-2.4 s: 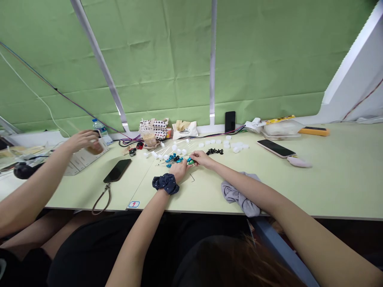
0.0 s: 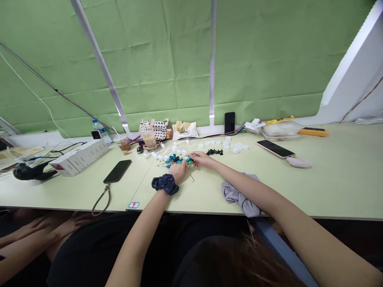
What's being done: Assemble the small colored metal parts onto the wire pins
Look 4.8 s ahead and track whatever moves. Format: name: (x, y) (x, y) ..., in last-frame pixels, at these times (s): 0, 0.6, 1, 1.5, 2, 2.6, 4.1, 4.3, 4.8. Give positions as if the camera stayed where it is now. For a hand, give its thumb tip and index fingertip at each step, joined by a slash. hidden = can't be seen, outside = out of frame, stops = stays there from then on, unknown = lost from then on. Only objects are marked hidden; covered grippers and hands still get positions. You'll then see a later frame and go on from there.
right hand: (189, 157)/(189, 158) (189, 158)/(189, 158) (189, 157)/(189, 158) (189, 157)/(191, 161) (189, 158)/(189, 157) (189, 160)/(189, 158) (224, 125)/(235, 121) stops

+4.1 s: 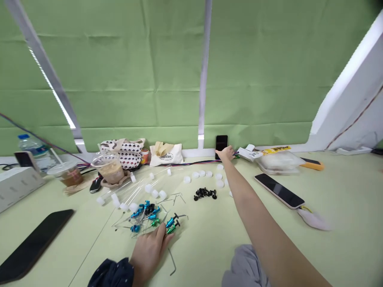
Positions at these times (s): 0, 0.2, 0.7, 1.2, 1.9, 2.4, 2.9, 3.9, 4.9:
green metal part: (171, 229) (171, 230) (171, 229) (172, 226) (172, 225) (174, 224) (172, 235) (172, 232) (170, 238)
left hand: (167, 233)/(165, 235) (168, 233)/(165, 237) (169, 231)/(164, 236) (173, 230)/(167, 232) (172, 229)/(165, 234) (174, 231)/(167, 231) (175, 238)/(166, 230) (173, 236)/(165, 231) unknown
right hand: (216, 152)/(229, 148) (216, 150)/(228, 147) (217, 151)/(228, 147) (224, 147)/(228, 147) (231, 143)/(233, 144) (175, 212)/(178, 221) (169, 239)/(170, 227) (171, 237)/(171, 224) (172, 236)/(172, 225)

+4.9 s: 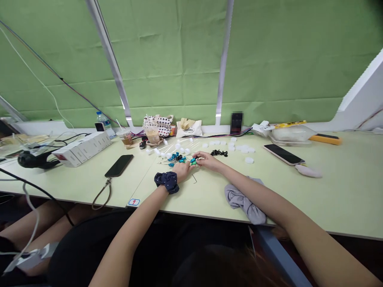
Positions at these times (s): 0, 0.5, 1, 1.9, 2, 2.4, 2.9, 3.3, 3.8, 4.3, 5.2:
green metal part: (193, 163) (194, 163) (193, 162) (195, 164) (195, 163) (194, 163) (194, 162) (196, 164) (195, 162) (195, 160) (187, 154)
right hand: (194, 161)/(194, 158) (195, 157)/(195, 157) (194, 159)/(194, 157) (195, 156)/(195, 158) (195, 158)/(195, 158) (195, 158)/(195, 158) (196, 160)/(196, 159) (194, 161)/(198, 162) (196, 153)/(198, 161) (195, 156)/(197, 158) (205, 156)/(201, 156)

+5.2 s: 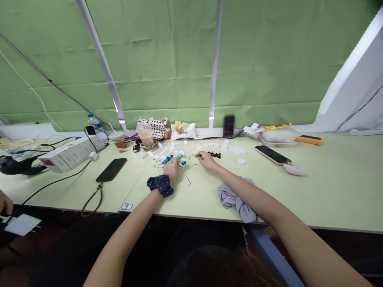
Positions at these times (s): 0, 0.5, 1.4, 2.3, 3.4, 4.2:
left hand: (179, 161)/(179, 164) (183, 167)/(185, 167) (186, 169)/(186, 165) (185, 165)/(184, 164) (180, 159)/(181, 156) (182, 161)/(183, 156)
right hand: (199, 158)/(195, 158) (207, 159)/(203, 156) (194, 168)/(196, 167) (190, 154)/(189, 156) (186, 158)/(187, 159) (187, 160)/(188, 161)

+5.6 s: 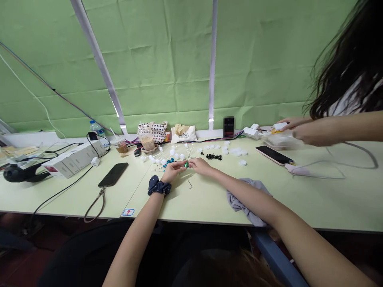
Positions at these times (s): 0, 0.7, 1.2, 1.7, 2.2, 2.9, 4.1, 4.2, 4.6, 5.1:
left hand: (186, 170)/(187, 162) (185, 162)/(186, 160) (189, 164)/(184, 166) (191, 166)/(187, 169) (189, 165)/(185, 169) (190, 166)/(186, 169) (187, 163)/(185, 168) (187, 163)/(184, 168) (190, 167)/(185, 170) (190, 171)/(185, 172)
right hand: (191, 164)/(190, 169) (188, 163)/(184, 164) (190, 163)/(188, 163) (191, 165)/(191, 165) (191, 165)/(189, 167) (191, 165)/(191, 166) (188, 166)/(187, 165) (189, 165)/(189, 164) (206, 161)/(205, 161) (196, 172)/(194, 172)

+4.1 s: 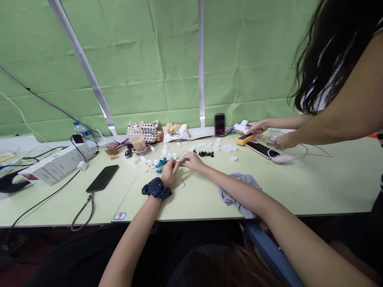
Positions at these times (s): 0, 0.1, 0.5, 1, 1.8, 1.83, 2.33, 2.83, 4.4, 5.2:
green metal part: (178, 161) (178, 161) (180, 164) (177, 166) (181, 163) (181, 163) (179, 164) (179, 170) stops
left hand: (179, 162)/(177, 167) (179, 162)/(176, 167) (182, 166)/(178, 169) (182, 170)/(177, 171) (184, 173)/(189, 172) (184, 173)/(189, 172) (178, 168)/(182, 163) (174, 166)/(174, 163) (181, 168)/(183, 169) (172, 164)/(174, 166)
right hand: (181, 165)/(180, 164) (182, 164)/(181, 163) (199, 159)/(197, 159) (189, 170)/(187, 171) (182, 157)/(185, 161) (183, 157)/(186, 160) (199, 149)/(199, 155) (200, 152)/(200, 156) unknown

